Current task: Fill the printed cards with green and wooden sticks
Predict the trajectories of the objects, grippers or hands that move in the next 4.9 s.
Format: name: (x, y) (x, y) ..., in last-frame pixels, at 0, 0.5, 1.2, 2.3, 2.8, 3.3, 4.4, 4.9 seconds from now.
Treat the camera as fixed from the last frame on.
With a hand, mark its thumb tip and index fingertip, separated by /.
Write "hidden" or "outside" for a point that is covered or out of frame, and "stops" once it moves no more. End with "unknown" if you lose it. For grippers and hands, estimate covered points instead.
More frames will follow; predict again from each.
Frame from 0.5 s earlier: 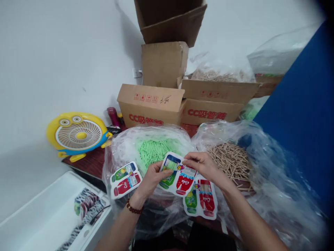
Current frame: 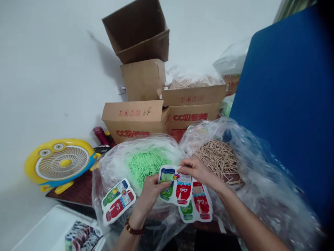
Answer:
printed green and red cola pouch: (175, 185) (182, 189) (186, 202) (194, 206) (190, 212) (188, 213) (193, 217) (194, 217)
left hand: (171, 182)/(172, 180) (177, 184)/(179, 183) (192, 194)/(188, 188) (198, 200)/(198, 200) (196, 205)/(194, 208) (194, 204)/(192, 207) (197, 207)/(195, 209) (199, 207)/(196, 209)
right hand: (178, 170)/(180, 173) (185, 172)/(186, 175) (188, 187)/(188, 187) (200, 180)/(202, 186) (210, 154)/(209, 154) (214, 162)/(213, 162) unknown

